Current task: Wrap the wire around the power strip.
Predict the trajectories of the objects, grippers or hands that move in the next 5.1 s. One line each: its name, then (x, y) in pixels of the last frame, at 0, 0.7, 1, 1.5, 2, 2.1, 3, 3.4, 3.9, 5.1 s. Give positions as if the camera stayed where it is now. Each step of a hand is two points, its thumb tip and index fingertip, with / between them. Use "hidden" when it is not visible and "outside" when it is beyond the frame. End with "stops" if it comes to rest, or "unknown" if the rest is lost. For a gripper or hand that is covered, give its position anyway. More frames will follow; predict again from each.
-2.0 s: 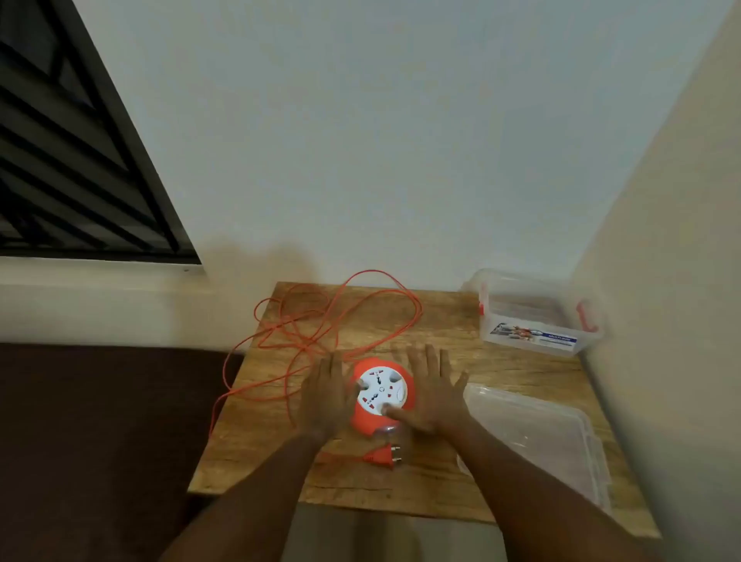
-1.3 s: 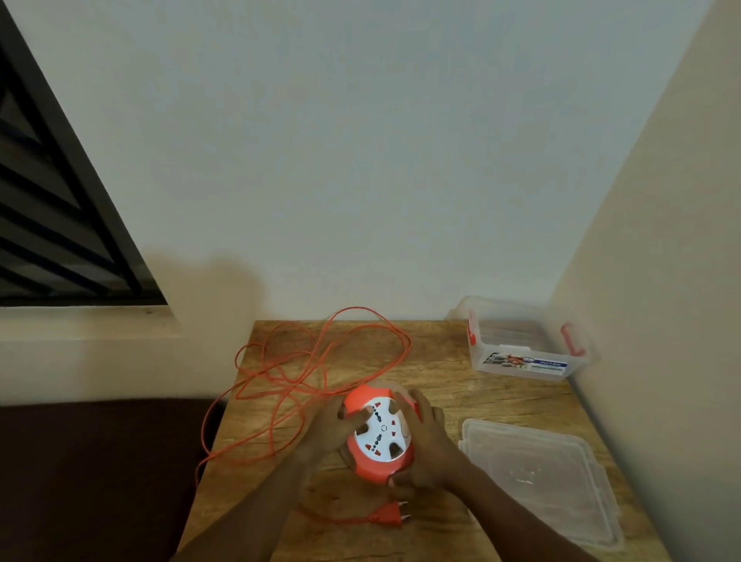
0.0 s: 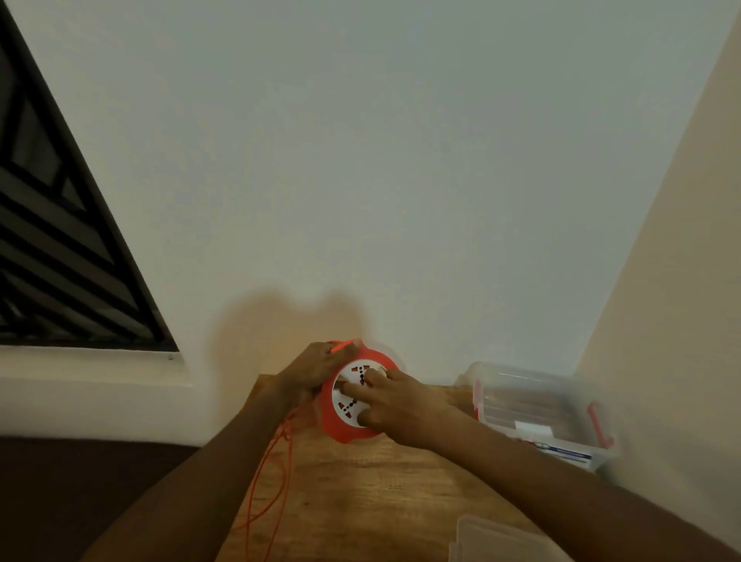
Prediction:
red and white extension cord reel: (357, 393) (355, 369) (351, 378) (343, 387) (356, 360) (358, 365) (350, 362) (361, 369) (346, 373) (340, 396)
left hand: (358, 340)/(362, 359) (349, 324)/(355, 337) (345, 331)/(352, 347) (352, 339)/(355, 358) (342, 318)/(351, 332) (344, 321)/(353, 334) (342, 317)/(351, 330) (351, 322)/(356, 342) (346, 322)/(353, 340) (352, 344)/(353, 363)
right hand: (387, 423)/(358, 412) (355, 401)/(338, 355) (362, 411)/(346, 372) (367, 416)/(345, 409) (344, 378)/(348, 334) (343, 379)/(350, 337) (343, 384)/(333, 337) (343, 370)/(372, 341) (372, 396)/(345, 384) (343, 414)/(327, 405)

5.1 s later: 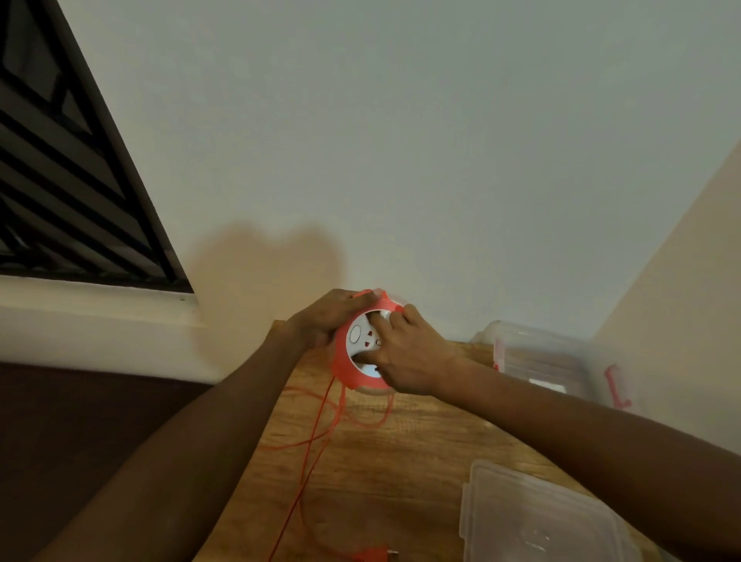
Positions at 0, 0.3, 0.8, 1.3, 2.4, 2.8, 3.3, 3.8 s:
red and white extension cord reel: (372, 343) (380, 331) (378, 356) (379, 384) (373, 430) (368, 452) (388, 472) (401, 489)
left hand: (383, 292)/(381, 312) (371, 286)/(375, 300) (377, 309)/(373, 329) (371, 339)/(377, 350) (370, 379)/(371, 392) (370, 399)/(370, 408) (393, 410)/(387, 425) (409, 421)/(410, 432)
right hand: (374, 360)/(356, 351) (381, 351)/(358, 323) (370, 369)/(364, 330) (375, 412)/(363, 362) (393, 257)/(400, 269) (357, 147)/(353, 138) unknown

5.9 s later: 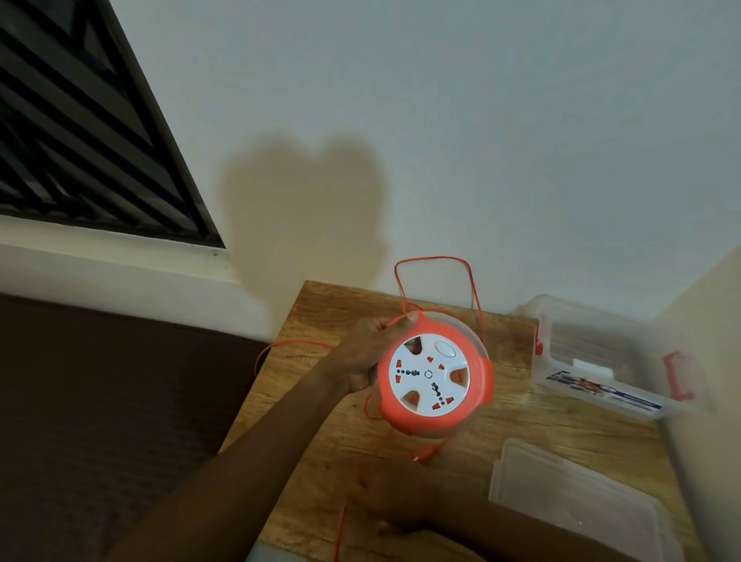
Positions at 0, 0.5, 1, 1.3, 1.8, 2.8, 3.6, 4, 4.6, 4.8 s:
red and white extension cord reel: (431, 374) (437, 353) (442, 353) (441, 361) (423, 359) (405, 366) (406, 340) (394, 351) (398, 353) (400, 338)
left hand: (417, 319)/(423, 336) (420, 300)/(424, 320) (422, 298)/(429, 314) (425, 305)/(428, 325) (410, 314)/(416, 332) (403, 312)/(407, 330) (382, 291)/(389, 306) (386, 298)/(390, 310) (397, 301)/(402, 318) (387, 290)/(396, 304)

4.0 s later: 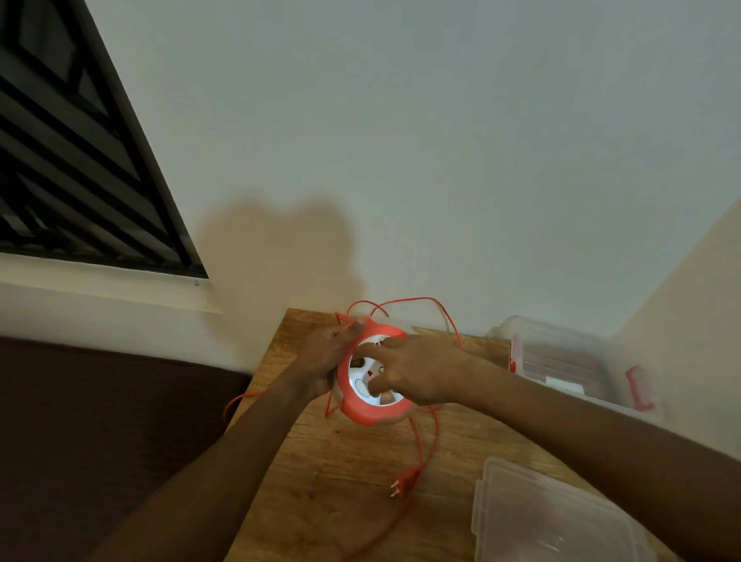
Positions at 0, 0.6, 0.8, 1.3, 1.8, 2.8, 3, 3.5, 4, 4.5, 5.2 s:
red and white extension cord reel: (375, 372) (379, 374) (381, 360) (374, 349) (376, 352) (381, 347) (382, 348) (382, 336) (390, 332) (393, 343) (390, 337)
left hand: (366, 322)/(371, 333) (377, 324)/(382, 341) (368, 313)/(376, 328) (361, 302)/(372, 316) (374, 300)/(381, 314) (372, 293)/(382, 311) (376, 294)/(384, 314) (372, 288)/(379, 303) (376, 283)/(383, 299) (386, 289)/(391, 306) (380, 283)/(387, 301)
right hand: (405, 387)/(375, 388) (384, 383)/(362, 362) (360, 362)/(368, 323) (389, 363)/(380, 356) (399, 365)/(355, 353) (412, 366)/(367, 362) (413, 366)/(361, 362) (391, 357)/(356, 324) (400, 340)/(400, 325) (437, 351)/(406, 350) (406, 350)/(369, 344)

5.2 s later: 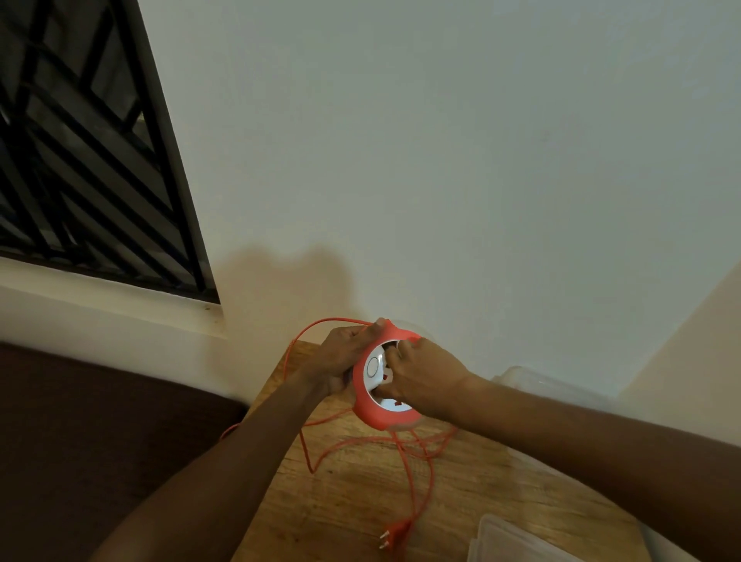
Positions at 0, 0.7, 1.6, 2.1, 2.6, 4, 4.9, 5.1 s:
red and white extension cord reel: (390, 375) (391, 366) (394, 372) (394, 355) (389, 355) (387, 355) (392, 341) (391, 353)
left hand: (385, 322)/(390, 340) (377, 317)/(385, 333) (390, 321)/(395, 340) (372, 308)/(379, 323) (380, 306)/(384, 322) (370, 303)/(379, 321) (369, 295)/(377, 309) (378, 304)/(384, 317)
right hand: (406, 389)/(370, 380) (417, 383)/(391, 366) (411, 391)/(371, 378) (385, 366)/(394, 324) (406, 373)/(365, 357) (404, 373)/(367, 356) (411, 369)/(396, 352) (420, 377)/(398, 373)

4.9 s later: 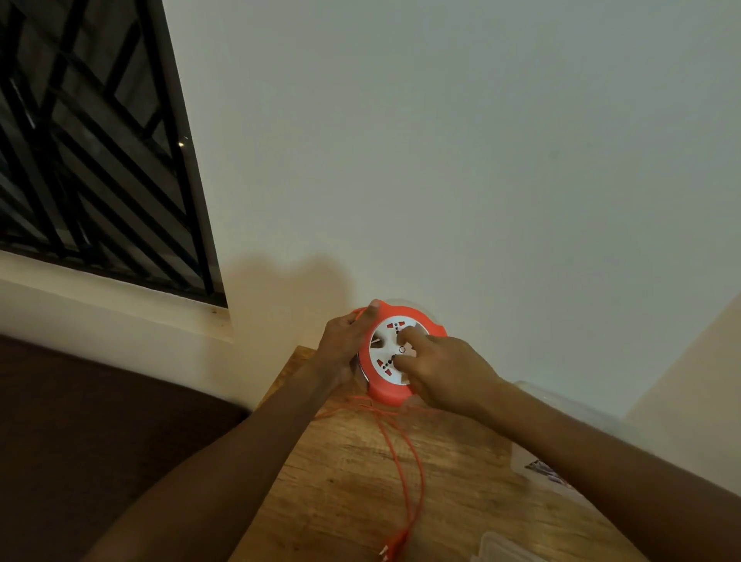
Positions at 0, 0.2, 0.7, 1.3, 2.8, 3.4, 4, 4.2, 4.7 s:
red and white extension cord reel: (398, 351) (397, 363) (399, 362) (400, 358) (396, 347) (394, 374) (397, 384) (396, 388) (392, 410)
left hand: (377, 305)/(384, 319) (386, 313)/(391, 327) (390, 312)/(393, 329) (386, 311)/(391, 325) (376, 303)/(379, 317) (397, 319)/(395, 335) (384, 335)/(388, 347) (383, 338)/(388, 353) (401, 359)/(402, 370)
right hand: (417, 379)/(403, 362) (426, 388)/(404, 383) (410, 387)/(375, 348) (404, 373)/(397, 328) (400, 363)/(406, 330) (414, 405)/(374, 386) (391, 388)/(401, 360) (409, 406)/(401, 376) (427, 437)/(396, 426)

